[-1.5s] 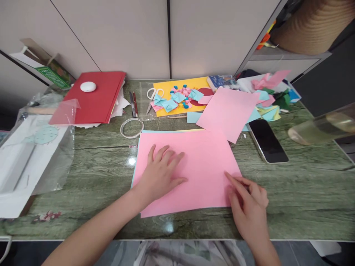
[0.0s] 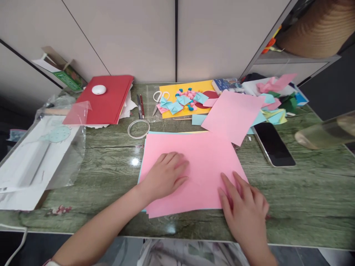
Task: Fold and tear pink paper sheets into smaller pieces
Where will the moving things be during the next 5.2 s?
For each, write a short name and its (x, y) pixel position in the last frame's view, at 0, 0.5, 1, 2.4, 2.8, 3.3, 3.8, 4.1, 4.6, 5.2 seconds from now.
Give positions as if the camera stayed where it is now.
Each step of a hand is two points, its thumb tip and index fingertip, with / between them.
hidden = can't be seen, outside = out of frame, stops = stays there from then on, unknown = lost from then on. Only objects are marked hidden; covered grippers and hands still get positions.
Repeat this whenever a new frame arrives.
pink paper piece: (194, 176) (191, 171) (194, 174) (198, 183) (198, 184) (199, 184) (198, 184) (200, 184) (203, 188) (202, 191)
left hand: (186, 178)/(189, 163) (187, 181)/(189, 161) (192, 188)/(191, 165) (184, 193)/(190, 178) (188, 190)/(190, 178) (187, 190)/(189, 178) (186, 190)/(189, 178) (186, 190)/(189, 179) (189, 188)/(193, 167) (192, 193)/(194, 170)
right hand: (222, 192)/(223, 176) (226, 206)/(229, 184) (219, 205)/(218, 188) (198, 190)/(189, 169) (204, 184)/(198, 166) (219, 174)/(218, 159) (201, 186)/(193, 168) (219, 175)/(216, 160) (224, 180)/(220, 172) (219, 186)/(217, 167)

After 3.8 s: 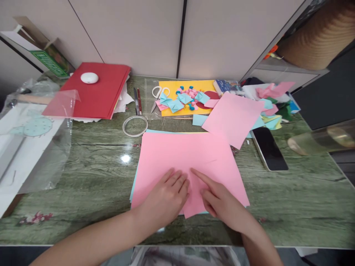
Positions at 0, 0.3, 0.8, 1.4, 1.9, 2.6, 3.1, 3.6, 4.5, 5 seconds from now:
pink paper piece: (200, 188) (202, 188) (205, 193) (203, 195) (228, 198) hidden hidden hidden hidden hidden
left hand: (187, 194)/(190, 181) (187, 194)/(190, 182) (190, 192)/(195, 171) (193, 198)/(196, 174) (226, 193)/(223, 158) unknown
right hand: (203, 190)/(194, 171) (222, 180)/(217, 163) (227, 185)/(222, 176) (220, 191)/(219, 171) (251, 189)/(243, 171) unknown

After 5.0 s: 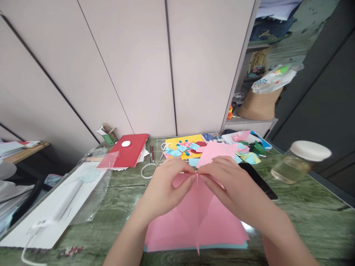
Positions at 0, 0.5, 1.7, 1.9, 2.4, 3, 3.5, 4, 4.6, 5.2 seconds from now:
pink paper piece: (199, 207) (196, 203) (197, 194) (194, 188) (195, 189) (194, 176) (197, 172) (201, 173) (197, 167) (191, 161)
left hand: (193, 176)/(196, 178) (193, 175)/(196, 177) (187, 169)/(185, 174) (184, 165)/(181, 173) (183, 164)/(178, 173) (169, 158)/(168, 152) (165, 150)/(169, 146) (186, 163)/(186, 151) (172, 154)/(173, 149) (177, 156)/(178, 148)
right hand: (205, 178)/(198, 178) (204, 177)/(198, 179) (208, 165)/(206, 171) (209, 163)/(207, 168) (210, 161)/(209, 167) (218, 152)/(223, 157) (223, 143)/(224, 146) (217, 144)/(219, 149) (229, 141)/(226, 138) (222, 141)/(222, 144)

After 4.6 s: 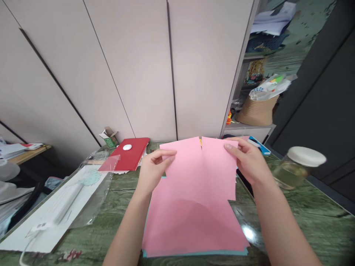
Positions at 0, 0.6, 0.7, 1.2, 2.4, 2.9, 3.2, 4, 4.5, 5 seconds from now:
pink paper piece: (197, 170) (191, 164) (191, 163) (177, 154) (172, 143) (173, 141) (178, 142) (178, 140) (167, 135) (195, 150)
pink paper piece: hidden hidden hidden (214, 153) (216, 144) (214, 144) (213, 142) (215, 139) (230, 133) (199, 148)
left hand: (173, 157)/(174, 152) (178, 159)/(179, 152) (178, 159)/(179, 152) (169, 153)/(169, 148) (175, 157)/(170, 141) (175, 157)/(172, 145) (180, 160)/(179, 149) (181, 162)/(178, 146) (170, 157)/(167, 141) (187, 175)/(194, 150)
right hand: (226, 146)/(224, 143) (221, 146)/(221, 149) (220, 146)/(220, 149) (227, 142)/(222, 139) (227, 142)/(223, 141) (222, 149)/(220, 140) (219, 147)/(220, 150) (224, 143)/(223, 145) (240, 138)/(238, 138) (211, 148)/(213, 141)

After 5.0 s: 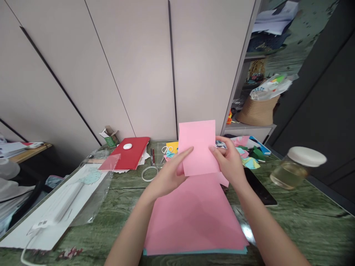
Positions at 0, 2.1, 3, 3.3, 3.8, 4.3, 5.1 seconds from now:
pink paper piece: (195, 149) (160, 161) stops
pink paper sheet: (224, 180) (203, 157) (208, 195) (196, 184) (196, 177) (192, 177) (196, 197)
left hand: (188, 174)/(195, 149) (181, 230)/(189, 215) (205, 187)/(208, 178) (199, 169)/(196, 159) (187, 160)/(188, 154) (188, 161)/(191, 162) (195, 174)/(196, 172)
right hand: (211, 148)/(213, 140) (215, 166)/(204, 156) (224, 184)/(227, 180) (216, 159)/(213, 141) (203, 163)/(202, 149) (203, 162)/(202, 150) (199, 170)/(198, 175)

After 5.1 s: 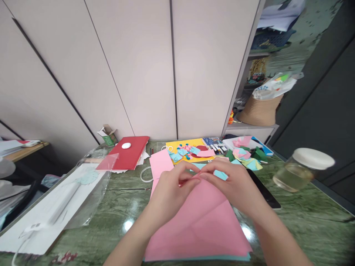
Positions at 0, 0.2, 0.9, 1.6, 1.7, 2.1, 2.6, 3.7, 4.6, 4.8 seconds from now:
pink paper sheet: (199, 203) (199, 205) (198, 206) (198, 206) (198, 206) (198, 208) (201, 185) (203, 185) (204, 188) (205, 189)
left hand: (198, 178)/(199, 175) (198, 178)/(198, 176) (199, 179)/(195, 180) (199, 181)/(198, 181) (199, 181)/(197, 181) (197, 181)/(197, 181) (181, 176)/(177, 170) (181, 176)/(180, 170) (178, 174)/(176, 168) (176, 175)/(174, 168)
right hand: (202, 173)/(200, 178) (202, 174)/(200, 179) (202, 175)/(201, 181) (204, 176)/(203, 182) (204, 177)/(202, 183) (203, 176)/(202, 182) (232, 158)/(231, 162) (234, 155)/(235, 159) (236, 163)/(238, 166) (236, 165)/(239, 169)

